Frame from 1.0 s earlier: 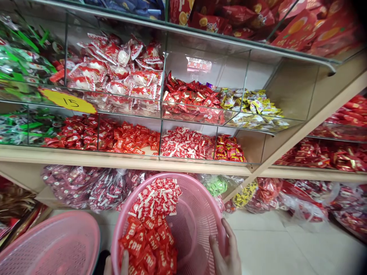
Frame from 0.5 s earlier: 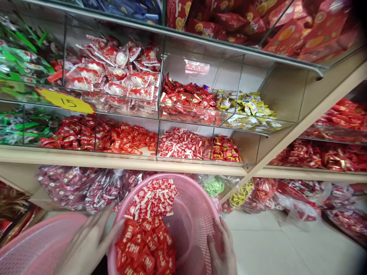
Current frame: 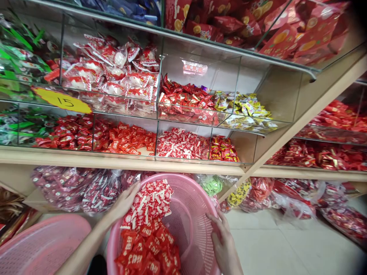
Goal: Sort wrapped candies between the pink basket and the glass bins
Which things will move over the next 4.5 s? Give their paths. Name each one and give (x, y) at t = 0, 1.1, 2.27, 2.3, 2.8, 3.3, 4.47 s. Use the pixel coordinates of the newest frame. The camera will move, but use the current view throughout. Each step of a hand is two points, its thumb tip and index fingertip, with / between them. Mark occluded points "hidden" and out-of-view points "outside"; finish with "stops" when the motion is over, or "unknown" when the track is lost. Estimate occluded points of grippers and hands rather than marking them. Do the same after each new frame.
pink basket holding candies: (165, 233) (166, 231) (166, 230) (166, 230) (166, 231) (167, 231) (169, 221)
right hand: (213, 231)/(206, 216) (168, 201)/(168, 197) (158, 184)/(155, 182) (158, 184)/(155, 183) (153, 185)/(149, 189) unknown

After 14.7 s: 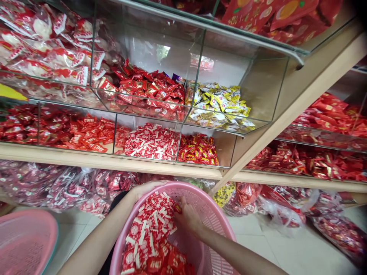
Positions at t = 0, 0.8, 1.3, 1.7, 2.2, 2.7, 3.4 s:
pink basket holding candies: (174, 241) (174, 241) (175, 240) (176, 239) (177, 232) stops
right hand: (178, 212)/(180, 202) (179, 209)/(180, 201) (181, 204)/(178, 202) (190, 190)/(184, 187) (204, 160)/(202, 158) (206, 152)/(205, 149) (202, 146)/(202, 140)

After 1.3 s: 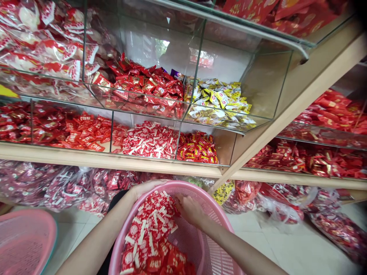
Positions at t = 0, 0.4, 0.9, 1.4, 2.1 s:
pink basket holding candies: (175, 239) (175, 238) (176, 231) stops
red and yellow wrapped candy: (177, 202) (178, 210) stops
right hand: (181, 203)/(177, 201) (190, 188)/(184, 186) (204, 159)/(202, 156) (206, 151)/(205, 147) (201, 145)/(201, 138)

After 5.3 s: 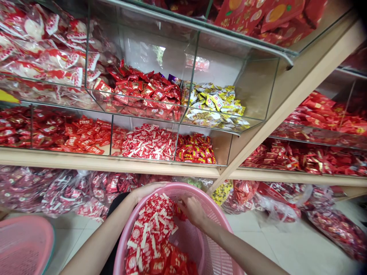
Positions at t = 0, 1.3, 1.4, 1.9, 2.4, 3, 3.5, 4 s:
red and yellow wrapped candy: (182, 204) hidden hidden hidden hidden (185, 212) (181, 208) (181, 206)
right hand: (181, 204)/(180, 207) (171, 204)/(170, 203) (166, 208)/(165, 207) (159, 212)/(159, 213) (162, 216)/(156, 214) (191, 209)/(195, 217) (180, 206)/(184, 217) (181, 205)/(184, 217)

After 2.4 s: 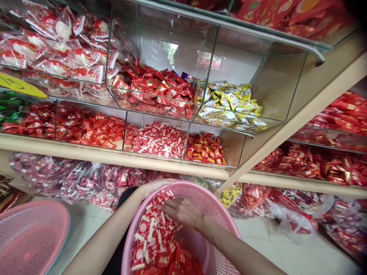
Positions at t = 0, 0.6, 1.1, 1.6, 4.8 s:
pink basket holding candies: (183, 239) (183, 240) (183, 238) (183, 239) (183, 231)
red and yellow wrapped candy: hidden (191, 210) (187, 206) (187, 204) (185, 204)
left hand: (173, 183)/(179, 182) (174, 183)/(179, 182) (173, 183)/(179, 182) (174, 183)/(179, 181) (169, 180)/(171, 177)
right hand: (168, 212)/(163, 209) (197, 208)/(200, 216) (186, 204)/(189, 215) (187, 203)/(190, 215) unknown

